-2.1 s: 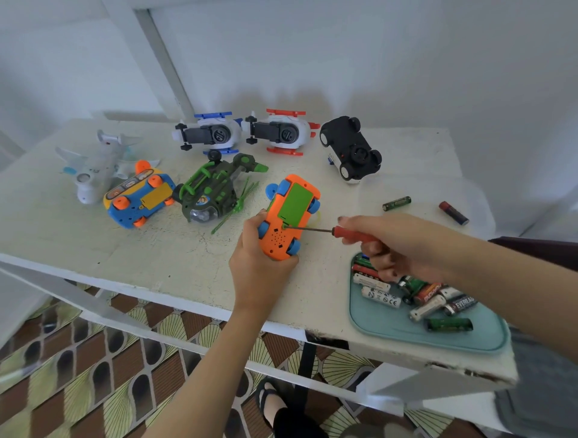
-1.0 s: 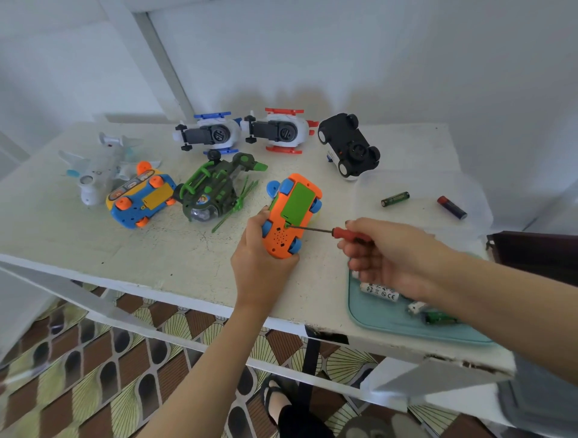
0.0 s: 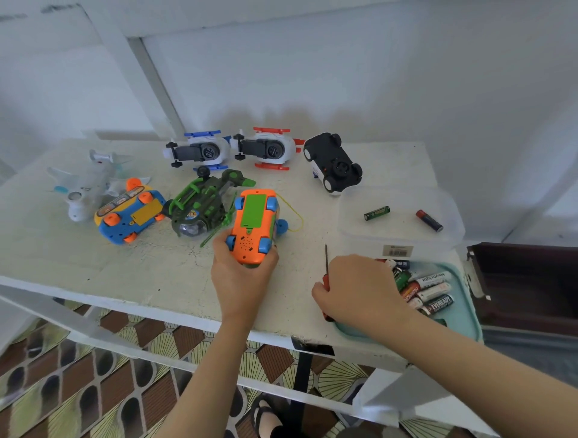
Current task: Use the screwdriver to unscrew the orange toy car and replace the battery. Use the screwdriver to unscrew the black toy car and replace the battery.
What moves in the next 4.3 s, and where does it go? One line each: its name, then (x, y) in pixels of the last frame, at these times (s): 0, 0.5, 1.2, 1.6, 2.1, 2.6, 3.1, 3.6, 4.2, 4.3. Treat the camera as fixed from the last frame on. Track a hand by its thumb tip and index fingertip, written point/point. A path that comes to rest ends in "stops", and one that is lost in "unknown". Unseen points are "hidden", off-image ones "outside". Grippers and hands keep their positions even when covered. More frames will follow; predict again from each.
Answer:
orange and green toy car: (254, 226) (252, 226) (299, 189) (365, 163) (379, 157) (328, 135) (320, 155) (311, 151) (322, 151) (322, 151)
red-handled screwdriver: (327, 281) (318, 287) stops
black toy car: (331, 163) (331, 163) (331, 163) (331, 163) (329, 162) (277, 191) (265, 206) (270, 203) (269, 205) (270, 208)
black battery cover: (325, 153) (325, 153) (325, 153) (325, 153) (322, 150) (273, 174) (261, 187) (266, 184) (270, 185) (273, 189)
left hand: (271, 246)/(238, 230) (268, 239)/(232, 225) (285, 205)/(293, 199) (307, 153)/(302, 157) (324, 160)/(317, 168) (273, 192)/(273, 185) (261, 206)/(261, 197) (265, 203)/(268, 196) (265, 202)/(262, 188) (276, 217)/(261, 190)
right hand: (316, 272)/(338, 286) (301, 271)/(329, 286) (293, 204)/(287, 203) (363, 171)/(358, 175) (380, 160)/(377, 168) (324, 129)/(340, 146) (310, 147)/(334, 152) (308, 136)/(325, 144) (278, 200)/(288, 205) (281, 208)/(291, 216)

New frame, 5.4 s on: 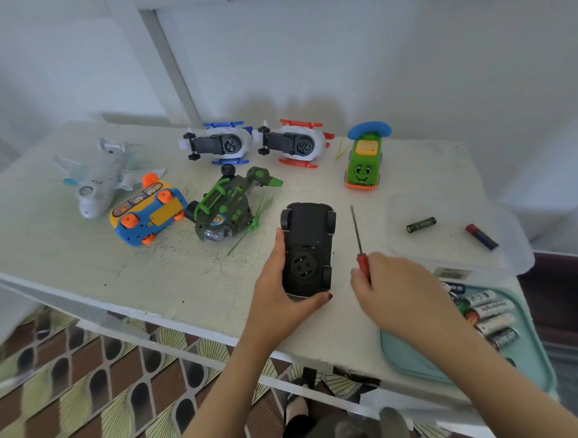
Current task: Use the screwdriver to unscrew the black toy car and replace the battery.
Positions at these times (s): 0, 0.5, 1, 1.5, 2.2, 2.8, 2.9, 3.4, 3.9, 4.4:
red-handled screwdriver: (363, 261) (351, 207) (329, 215) (328, 215) (331, 218) (330, 218) (331, 218) (331, 220) (324, 230) (319, 226)
right hand: (351, 258)/(367, 279) (356, 203)/(372, 179) (333, 207)/(323, 183) (332, 208)/(320, 187) (336, 210)/(328, 190) (336, 211)/(326, 191) (336, 211)/(327, 191) (337, 213)/(329, 195) (326, 229)/(319, 209) (320, 200)/(316, 176)

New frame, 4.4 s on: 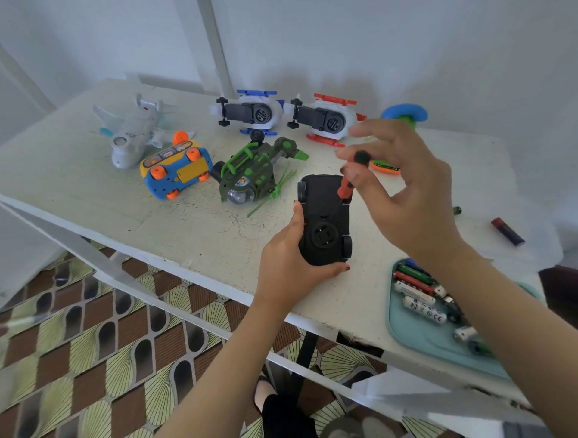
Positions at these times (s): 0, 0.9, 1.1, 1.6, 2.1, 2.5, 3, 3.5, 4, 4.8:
red-handled screwdriver: (346, 189) (350, 185) (351, 182) (354, 186) (362, 185) (359, 182) (355, 183) (354, 177) (352, 185) (355, 191)
right hand: (352, 158)/(352, 134) (365, 157)/(351, 138) (366, 154)/(344, 134) (364, 154)/(360, 121) (361, 154)/(362, 123) (376, 159)/(361, 130) (369, 155)/(354, 135) (340, 172)/(337, 137) (359, 163)/(342, 140) (356, 164)/(351, 136)

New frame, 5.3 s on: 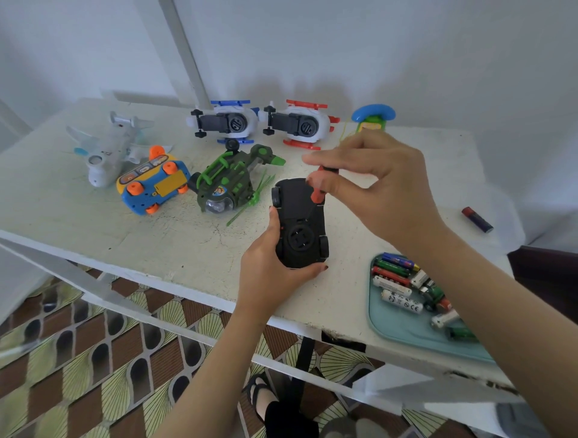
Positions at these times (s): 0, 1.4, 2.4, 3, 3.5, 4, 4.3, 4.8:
red-handled screwdriver: (318, 194) (344, 194) (341, 196) (341, 194) (341, 196) (340, 192) (339, 193) (353, 189)
black toy car: (300, 223) (307, 232) stops
black battery cover: (297, 200) (295, 214) stops
left hand: (322, 262)/(271, 200) (338, 272)/(267, 195) (331, 270)/(263, 199) stops
right hand: (311, 168)/(309, 143) (351, 172)/(348, 159) (348, 166)/(344, 138) (349, 163)/(348, 143) (350, 171)/(350, 140) (356, 165)/(348, 136) (348, 166)/(340, 140) (368, 178)/(367, 155)

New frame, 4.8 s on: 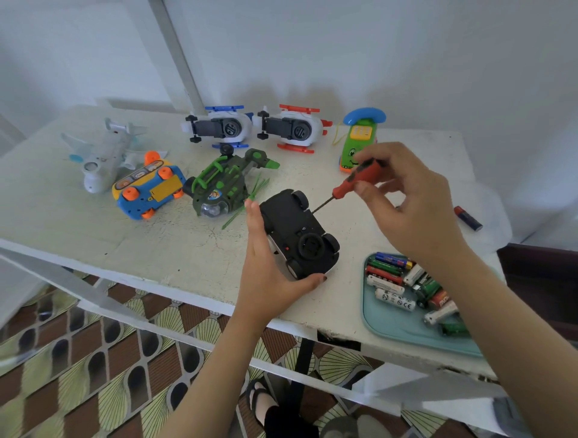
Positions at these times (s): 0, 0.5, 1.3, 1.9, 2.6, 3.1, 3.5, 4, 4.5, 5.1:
red-handled screwdriver: (343, 190) (378, 212) (355, 254) (340, 262) (349, 261) (337, 270) (347, 276) (358, 281) (361, 278) (407, 235)
black toy car: (299, 234) (290, 234) (300, 228) (300, 222) (305, 219) (291, 217) (302, 204) (305, 210) (295, 207) (305, 189)
black battery cover: (285, 215) (289, 212) (307, 209) (306, 205) (314, 206) (299, 211) (312, 218) (329, 229) (335, 234) (335, 234)
left hand: (323, 271)/(254, 201) (308, 266)/(257, 212) (304, 270)/(272, 223) (307, 263)/(272, 215) (305, 256)/(279, 212) (263, 267)/(270, 217) (283, 234)/(292, 211) (290, 240)/(301, 200) (272, 231)/(279, 201) (284, 227)/(275, 171)
right hand: (357, 179)/(356, 156) (398, 218)/(410, 225) (357, 257)/(343, 238) (339, 272)/(325, 240) (348, 269)/(336, 242) (335, 277)/(324, 251) (345, 281)/(335, 256) (357, 284)/(351, 263) (361, 276)/(349, 272) (411, 237)/(397, 230)

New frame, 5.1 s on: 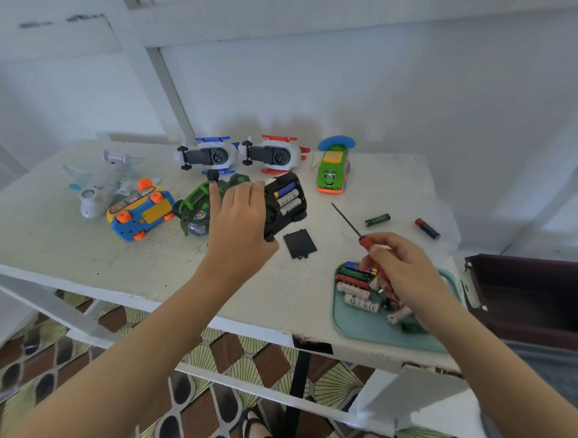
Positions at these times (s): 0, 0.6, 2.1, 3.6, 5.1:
red-handled screwdriver: (366, 243) (414, 211) (390, 232) (425, 208) (377, 217)
black toy car: (278, 206) (351, 174) (367, 177) (357, 186) (353, 185)
white AA battery: (291, 207) (367, 175) (380, 175) hidden hidden
white AA battery: (288, 199) (365, 166) (375, 167) (371, 180) hidden
blue AA battery: (285, 191) (362, 157) (371, 160) (368, 172) (359, 169)
left hand: (261, 241)/(251, 191) (332, 207)/(328, 158) (361, 211)/(342, 166) (339, 212)/(335, 167) (341, 218)/(330, 171)
right hand: (370, 244)/(357, 239) (409, 213)/(402, 206) (387, 232)/(382, 235) (425, 207)/(409, 214) (375, 215)/(368, 222)

